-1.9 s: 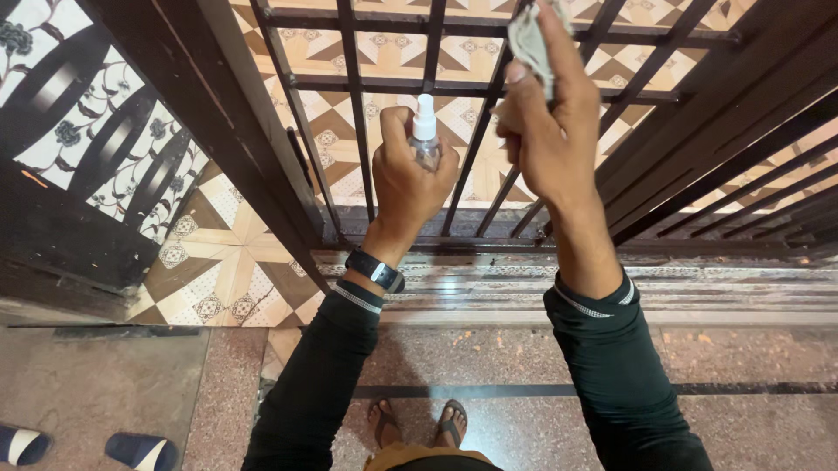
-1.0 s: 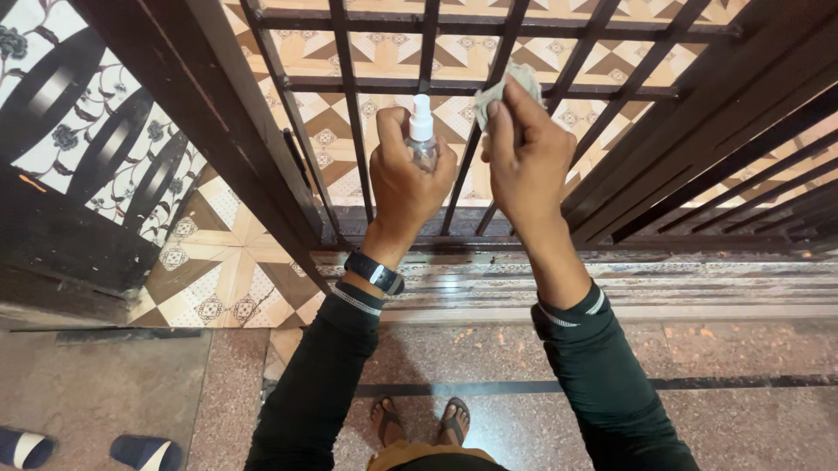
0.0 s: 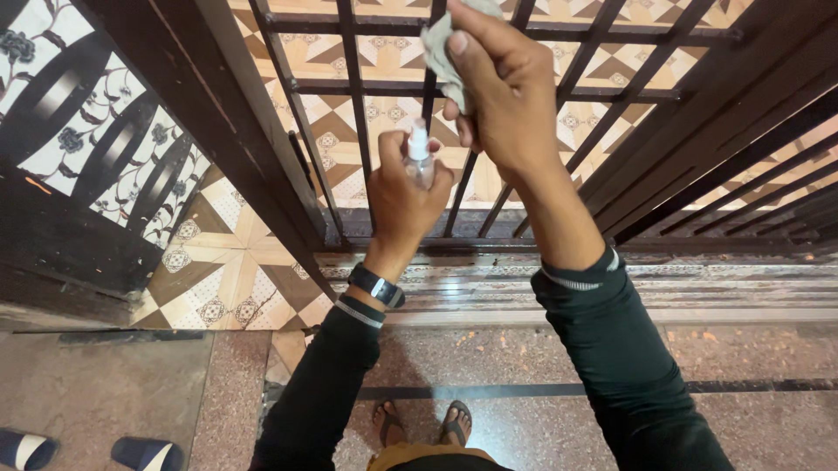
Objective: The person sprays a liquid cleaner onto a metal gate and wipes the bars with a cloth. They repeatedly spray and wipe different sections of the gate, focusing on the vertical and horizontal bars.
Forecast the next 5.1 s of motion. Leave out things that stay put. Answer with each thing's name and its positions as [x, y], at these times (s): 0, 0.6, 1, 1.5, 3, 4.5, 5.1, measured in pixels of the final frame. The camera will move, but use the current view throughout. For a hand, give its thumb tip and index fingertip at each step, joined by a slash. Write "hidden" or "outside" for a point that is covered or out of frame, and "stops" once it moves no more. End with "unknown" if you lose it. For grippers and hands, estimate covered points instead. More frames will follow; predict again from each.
small clear spray bottle with white nozzle: [419, 162] [413, 183] stops
pale grey-green cleaning cloth: [448, 50] [468, 33] [519, 79] [508, 91] [525, 106] [491, 128] [459, 213]
left hand: [439, 159]/[413, 141] [430, 173]/[423, 168] stops
right hand: [460, 42]/[443, 7] [473, 52]/[474, 13] [503, 84]/[531, 54] [489, 81]/[510, 86] [530, 108]/[527, 93] [474, 107]/[477, 108] [447, 205]/[456, 202]

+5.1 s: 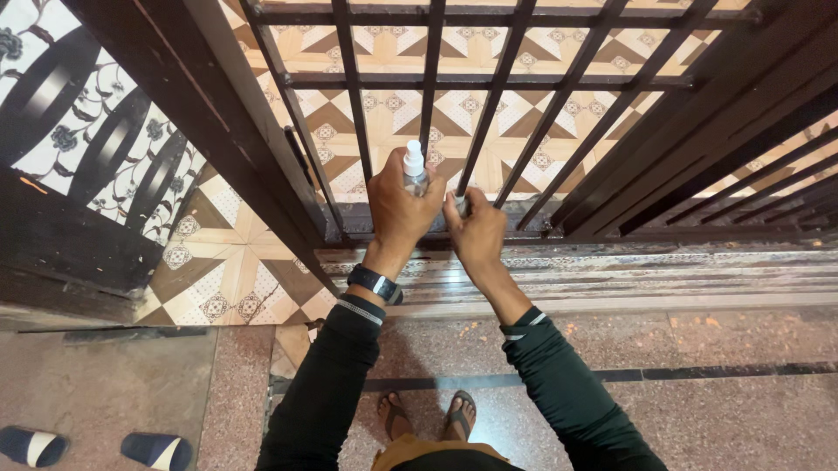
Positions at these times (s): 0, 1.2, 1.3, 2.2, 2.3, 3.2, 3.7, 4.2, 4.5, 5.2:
small clear spray bottle with white nozzle: [415, 177] [432, 281] [435, 281] [583, 181] [558, 170] [558, 157] [557, 162] [567, 160] [565, 159] [560, 158]
pale grey-green cleaning cloth: [460, 204] [476, 237] [472, 245] [407, 219] [412, 202] [438, 170] [479, 129] [477, 137] [465, 171] [449, 223]
left hand: [432, 166]/[418, 157] [434, 258]/[465, 240] [437, 257]/[466, 226] [407, 212]/[351, 189] [411, 192]/[388, 193] [447, 166]/[438, 160] [518, 150]/[484, 115] [500, 128]/[490, 142] [485, 159]/[476, 170] [472, 224]/[457, 215]
right hand: [448, 196]/[457, 193] [499, 230]/[470, 227] [491, 231]/[477, 240] [541, 167]/[569, 156] [526, 162]/[576, 131] [519, 143]/[545, 142] [519, 146]/[547, 144] [527, 144]/[558, 140] [527, 143]/[556, 141] [517, 145]/[545, 141]

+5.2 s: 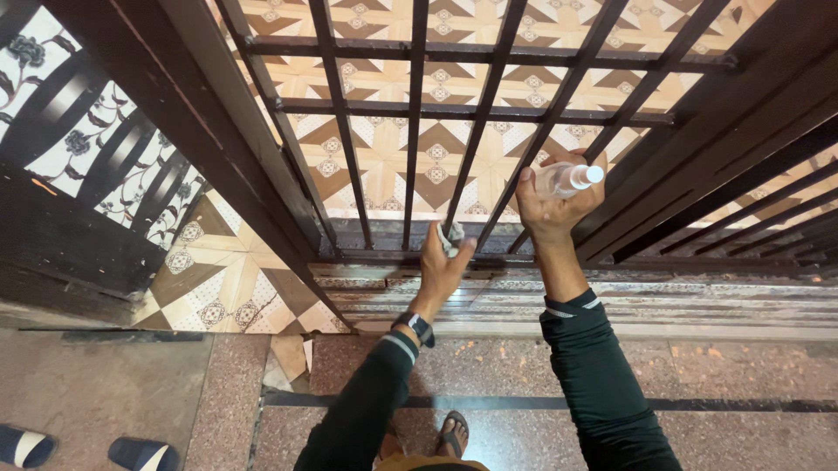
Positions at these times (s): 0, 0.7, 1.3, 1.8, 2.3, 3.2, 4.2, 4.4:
small clear spray bottle with white nozzle: [562, 181] [560, 184] [561, 183] [560, 183] [566, 182] [576, 185] [537, 175] [535, 176]
pale grey-green cleaning cloth: [450, 238] [482, 151] [475, 174] [456, 224] [449, 242] [429, 146] [428, 153] [427, 170]
left hand: [473, 240]/[459, 231] [489, 141]/[488, 140] [480, 164]/[480, 163] [457, 216]/[457, 208] [452, 248]/[441, 226] [408, 133]/[434, 155] [444, 152]/[439, 177] [443, 165]/[440, 186]
right hand: [520, 166]/[548, 164] [522, 166]/[549, 166] [522, 165]/[547, 166] [520, 166]/[546, 167] [526, 164]/[559, 158] [537, 168]/[566, 167] [495, 166]/[527, 154] [495, 167]/[535, 152]

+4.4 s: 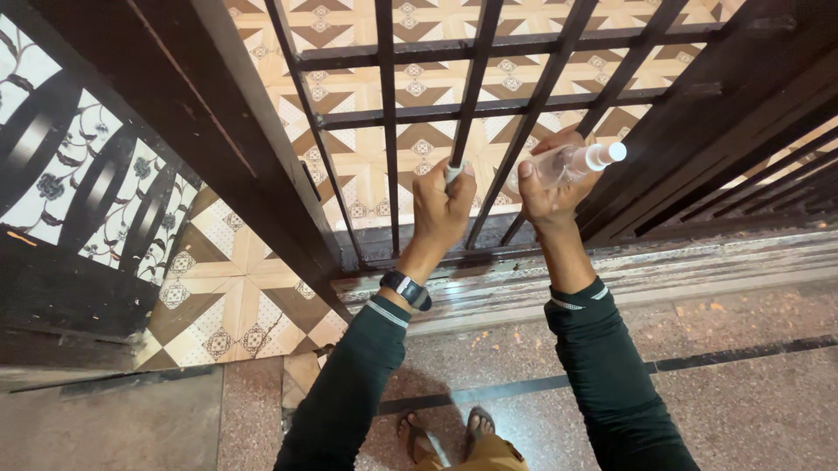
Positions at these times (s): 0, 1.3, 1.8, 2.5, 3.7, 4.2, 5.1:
pale grey-green cleaning cloth: [453, 174] [439, 234] [442, 238] [472, 139] [449, 179] [436, 225] [457, 175]
left hand: [469, 167]/[467, 188] [453, 229]/[446, 227] [458, 253]/[436, 216] [474, 136]/[461, 146] [465, 181]/[463, 195] [449, 222]/[449, 232] [443, 179]/[465, 155]
right hand: [522, 163]/[558, 142] [516, 153]/[578, 133] [516, 151]/[562, 139] [512, 152]/[538, 146] [512, 149]/[543, 142] [507, 150]/[532, 145] [510, 148]/[534, 146]

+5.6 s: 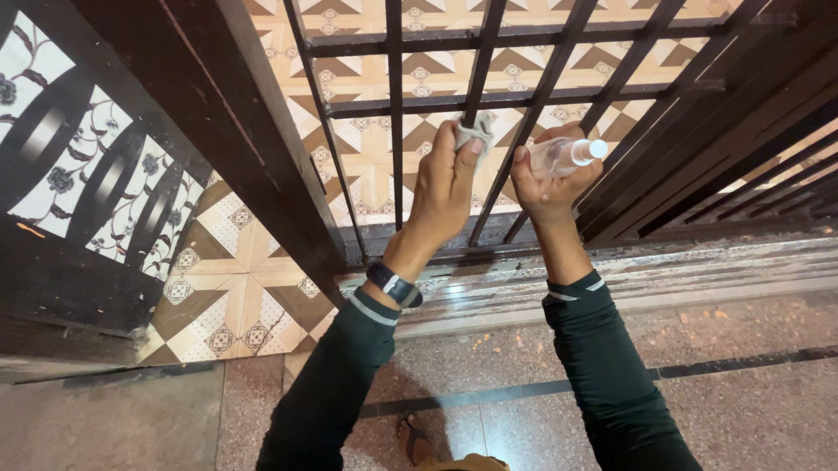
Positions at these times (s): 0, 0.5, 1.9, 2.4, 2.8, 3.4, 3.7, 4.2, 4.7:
pale grey-green cleaning cloth: [474, 136] [465, 161] [454, 182] [475, 124] [469, 153] [448, 229] [445, 228] [443, 178] [470, 101]
left hand: [474, 140]/[476, 139] [466, 161]/[468, 157] [462, 185]/[443, 148] [480, 126]/[478, 126] [470, 152]/[471, 154] [451, 222]/[461, 225] [454, 231]/[449, 235] [443, 179]/[444, 167] [471, 104]/[465, 71]

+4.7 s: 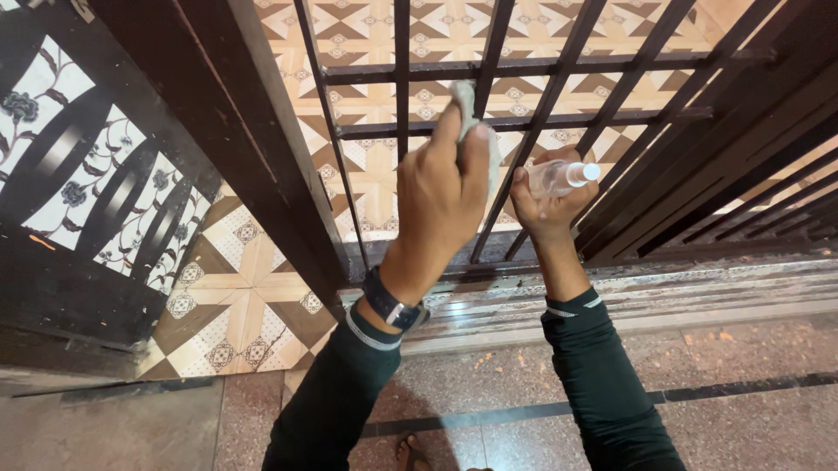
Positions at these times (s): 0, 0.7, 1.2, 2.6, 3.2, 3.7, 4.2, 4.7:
pale grey-green cleaning cloth: [474, 128] [455, 141] [491, 133] [471, 134] [449, 132] [503, 128] [503, 135] [493, 75]
left hand: [475, 131]/[469, 100] [469, 161]/[437, 124] [461, 141]/[469, 107] [482, 161]/[450, 114] [447, 145]/[447, 112] [501, 155]/[500, 109] [495, 155]/[502, 118] [494, 74]/[489, 47]

